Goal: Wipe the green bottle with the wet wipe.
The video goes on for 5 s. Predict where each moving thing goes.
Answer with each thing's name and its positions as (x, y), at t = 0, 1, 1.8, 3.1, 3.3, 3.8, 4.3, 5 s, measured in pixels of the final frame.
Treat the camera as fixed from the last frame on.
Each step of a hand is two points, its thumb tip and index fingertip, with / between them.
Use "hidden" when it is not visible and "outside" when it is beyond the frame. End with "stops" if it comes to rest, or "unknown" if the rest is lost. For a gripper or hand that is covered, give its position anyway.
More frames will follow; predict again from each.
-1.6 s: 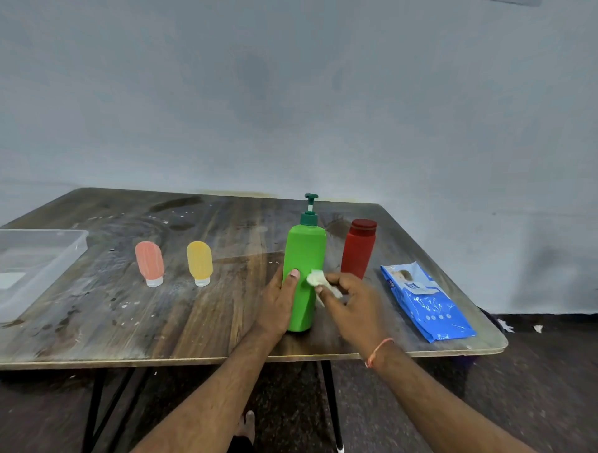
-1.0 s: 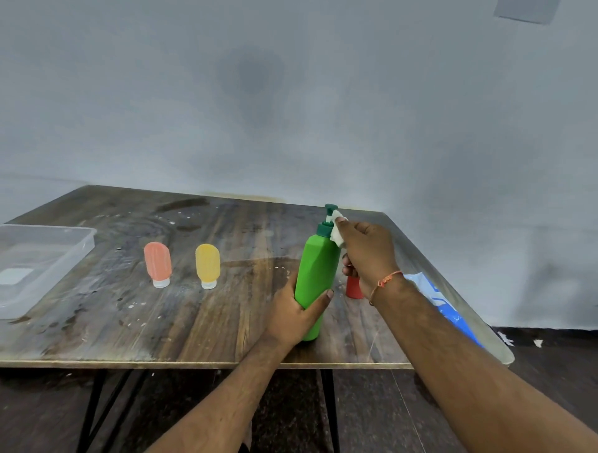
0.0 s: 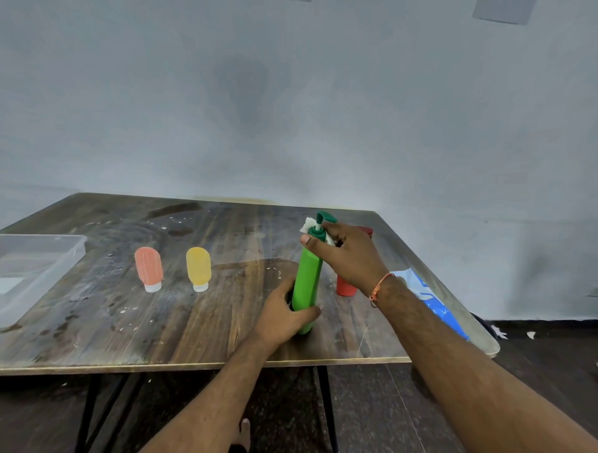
crumpled white wet wipe: (313, 227) (311, 232) (319, 223) (326, 198) (312, 199) (303, 207) (321, 229) (293, 262)
left hand: (321, 307)/(309, 282) (321, 292)/(295, 269) (310, 298)/(290, 255) (317, 287)/(306, 273) (317, 287)/(306, 271) (316, 288)/(306, 274) (318, 286)/(304, 267) (313, 293)/(307, 279)
right hand: (305, 236)/(306, 237) (300, 236)/(311, 243) (314, 231)/(312, 229) (338, 206)/(331, 188) (325, 204)/(319, 195) (320, 207)/(311, 198) (323, 235)/(320, 223) (304, 272)/(299, 256)

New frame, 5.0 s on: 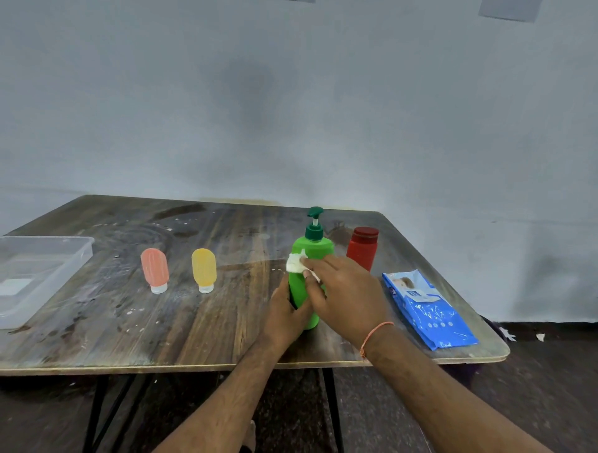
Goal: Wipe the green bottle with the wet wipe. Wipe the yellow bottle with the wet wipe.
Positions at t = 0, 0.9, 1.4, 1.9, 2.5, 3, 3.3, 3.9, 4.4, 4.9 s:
green pump bottle: (310, 269) (309, 267) (310, 265) (308, 262) (314, 261) (316, 258) (318, 253) (323, 249) stops
crumpled white wet wipe: (298, 263) (302, 271) (306, 288) (319, 302) (320, 313) (320, 308) (321, 302) (327, 297) (323, 309) (305, 313)
left hand: (318, 294)/(313, 280) (321, 312)/(306, 277) (320, 317)/(303, 278) (326, 313)/(304, 278) (314, 296)/(299, 272) (315, 294)/(300, 268) (315, 291)/(304, 262) (318, 291)/(306, 266) (272, 288)/(250, 266) (226, 287)/(181, 258)
right hand: (310, 273)/(305, 257) (316, 280)/(307, 267) (323, 293)/(311, 284) (329, 304)/(320, 294) (327, 317)/(319, 309) (328, 311)/(320, 301) (330, 306)/(321, 295) (340, 301)/(328, 290) (332, 311)/(322, 304) (312, 315)/(302, 308)

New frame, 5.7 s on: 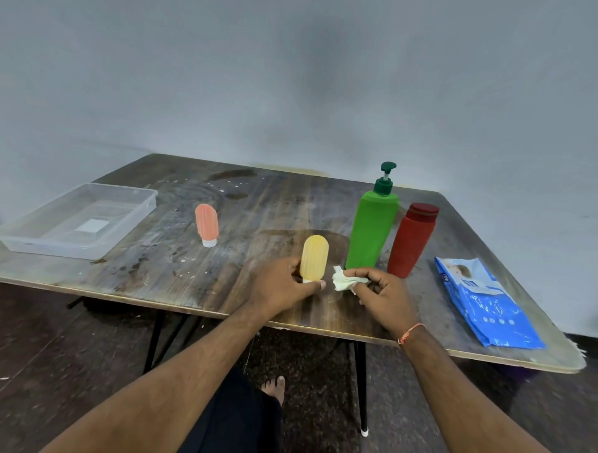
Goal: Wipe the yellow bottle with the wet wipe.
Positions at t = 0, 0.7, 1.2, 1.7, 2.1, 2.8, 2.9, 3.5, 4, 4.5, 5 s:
crumpled white wet wipe: (346, 280) (336, 252) (311, 273) (339, 251) (313, 276) (315, 275) (317, 273) (343, 250) (343, 250) (314, 271) (332, 253)
small yellow squeeze bottle: (314, 260) (323, 267) (322, 261) (325, 272) (328, 265) (329, 263) (331, 263) (327, 270) (326, 270) (331, 261) (323, 257)
left hand: (325, 284)/(311, 269) (330, 286)/(321, 280) (317, 288)/(306, 289) (329, 292)/(324, 279) (316, 291)/(314, 288) (316, 289)/(318, 282) (319, 288)/(319, 282) (323, 287)/(323, 278) (316, 284)/(323, 271) (318, 279)/(324, 274) (310, 274)/(316, 258)
right hand: (354, 286)/(346, 275) (344, 260)/(342, 244) (319, 280)/(317, 270) (342, 259)/(342, 249) (318, 284)/(315, 277) (320, 283)/(317, 275) (323, 279)/(321, 271) (348, 255)/(347, 250) (348, 255)/(347, 249) (319, 279)/(315, 269) (337, 263)/(337, 251)

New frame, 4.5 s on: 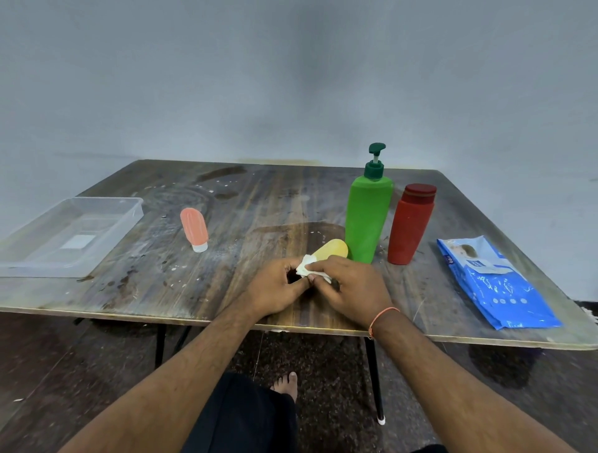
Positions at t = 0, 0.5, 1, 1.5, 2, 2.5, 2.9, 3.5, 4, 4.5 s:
crumpled white wet wipe: (309, 267) (327, 246) (332, 244) (317, 258) (346, 237) (327, 248) (317, 260) (334, 249) (342, 243) (338, 241)
small yellow squeeze bottle: (326, 255) (317, 252) (318, 249) (314, 243) (325, 258) (320, 250) (319, 249) (322, 259) stops
left hand: (315, 275)/(320, 269) (306, 270)/(311, 252) (302, 268)/(310, 258) (301, 263)/(308, 252) (307, 275)/(314, 253) (303, 268)/(309, 252) (303, 268)/(309, 251) (309, 278)/(315, 252) stops
right hand: (315, 275)/(311, 265) (333, 257)/(331, 244) (337, 254)/(337, 241) (326, 266)/(322, 254) (352, 243)/(352, 231) (334, 257)/(334, 245) (324, 266)/(323, 256) (334, 258)/(336, 247) (344, 249)/(347, 240) (341, 249)/(342, 241)

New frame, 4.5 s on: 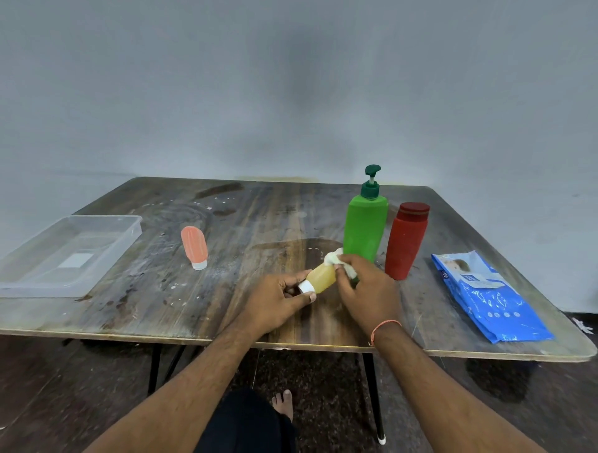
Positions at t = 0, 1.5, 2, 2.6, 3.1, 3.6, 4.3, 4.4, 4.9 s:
crumpled white wet wipe: (336, 259) (339, 258) (326, 266) (321, 269) (319, 270) (312, 273) (322, 264) (311, 276) (335, 256)
small yellow squeeze bottle: (320, 277) (317, 266) (317, 265) (316, 262) (315, 260) (317, 261) (320, 272) (324, 268) (319, 269)
left hand: (311, 296)/(314, 271) (304, 281)/(314, 278) (310, 280)/(317, 281) (312, 283)/(316, 264) (305, 278)/(314, 273) (311, 283)/(315, 267) (311, 284)/(314, 292) (311, 286)/(316, 290) (308, 281)/(309, 294)
right hand: (340, 266)/(340, 258) (343, 265)/(344, 252) (330, 273)/(330, 260) (325, 277)/(325, 263) (325, 279)/(322, 263) (321, 283)/(316, 268) (329, 276)/(327, 261) (320, 283)/(315, 269) (339, 267)/(338, 251)

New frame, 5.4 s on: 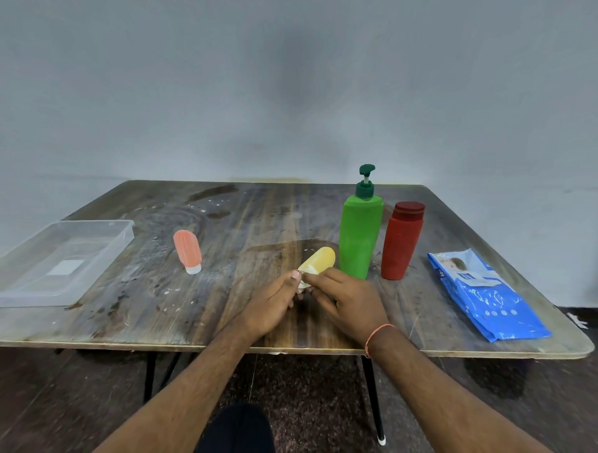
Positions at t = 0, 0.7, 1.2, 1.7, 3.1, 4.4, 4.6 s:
crumpled white wet wipe: (306, 280) (300, 278) (313, 264) (331, 252) (327, 258) (340, 254) (334, 256)
left hand: (297, 270)/(308, 290) (291, 266)/(305, 281) (290, 264)/(304, 279) (294, 269)/(305, 281) (288, 265)/(300, 278) (309, 297)/(303, 272) (309, 300)/(308, 275)
right hand: (313, 288)/(302, 271) (310, 286)/(300, 273) (324, 274)/(317, 261) (341, 265)/(337, 247) (331, 266)/(333, 249) (343, 262)/(343, 248) (337, 263)/(336, 252)

